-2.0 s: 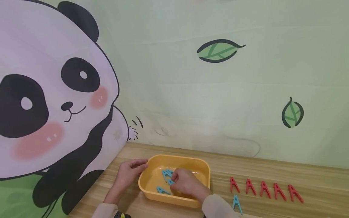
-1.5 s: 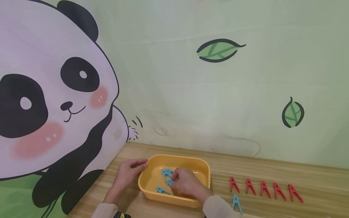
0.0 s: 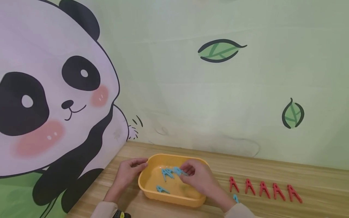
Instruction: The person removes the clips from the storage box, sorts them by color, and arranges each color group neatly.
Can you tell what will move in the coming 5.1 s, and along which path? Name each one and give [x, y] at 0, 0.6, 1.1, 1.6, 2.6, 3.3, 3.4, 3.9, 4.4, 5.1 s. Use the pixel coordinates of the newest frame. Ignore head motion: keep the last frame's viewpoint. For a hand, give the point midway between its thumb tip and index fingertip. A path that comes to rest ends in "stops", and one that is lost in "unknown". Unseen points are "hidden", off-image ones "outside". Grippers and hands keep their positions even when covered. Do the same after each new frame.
blue clothespin: [180, 172] [198, 174] [218, 177] [235, 188] [252, 202] [253, 204] stops
right hand: [177, 169] [194, 170] [212, 174] [227, 182] [244, 196] [244, 197] [244, 197] [245, 196] [244, 193] [226, 176]

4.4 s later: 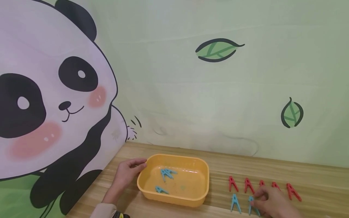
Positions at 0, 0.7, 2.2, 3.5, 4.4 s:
blue clothespin: [161, 191] [161, 191] [161, 191] [161, 188] [162, 182]
right hand: [243, 194] [225, 177] [165, 176] [161, 184] [162, 178]

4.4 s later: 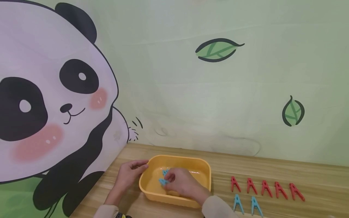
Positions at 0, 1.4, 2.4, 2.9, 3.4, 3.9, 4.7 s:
blue clothespin: [164, 182] [189, 176] [225, 182] [241, 187] [255, 192] [268, 201] [272, 206]
right hand: [163, 179] [187, 172] [218, 177] [234, 181] [246, 186] [258, 194] [262, 200]

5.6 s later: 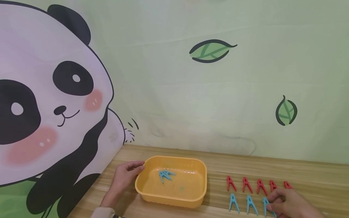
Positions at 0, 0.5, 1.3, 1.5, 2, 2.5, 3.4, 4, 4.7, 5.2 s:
right hand: [258, 197] [258, 190] [214, 166] [200, 163] [178, 159] [168, 160] [167, 167] [167, 171] [168, 173] [165, 168]

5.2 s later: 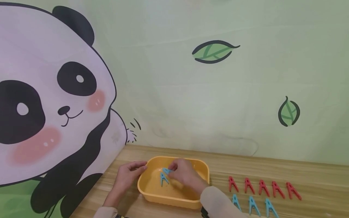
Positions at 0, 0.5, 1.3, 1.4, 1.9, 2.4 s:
blue clothespin: [168, 172] [170, 168] [187, 171] [190, 172] [208, 177] [229, 182]
right hand: [167, 169] [169, 166] [185, 168] [187, 169] [203, 173] [222, 177]

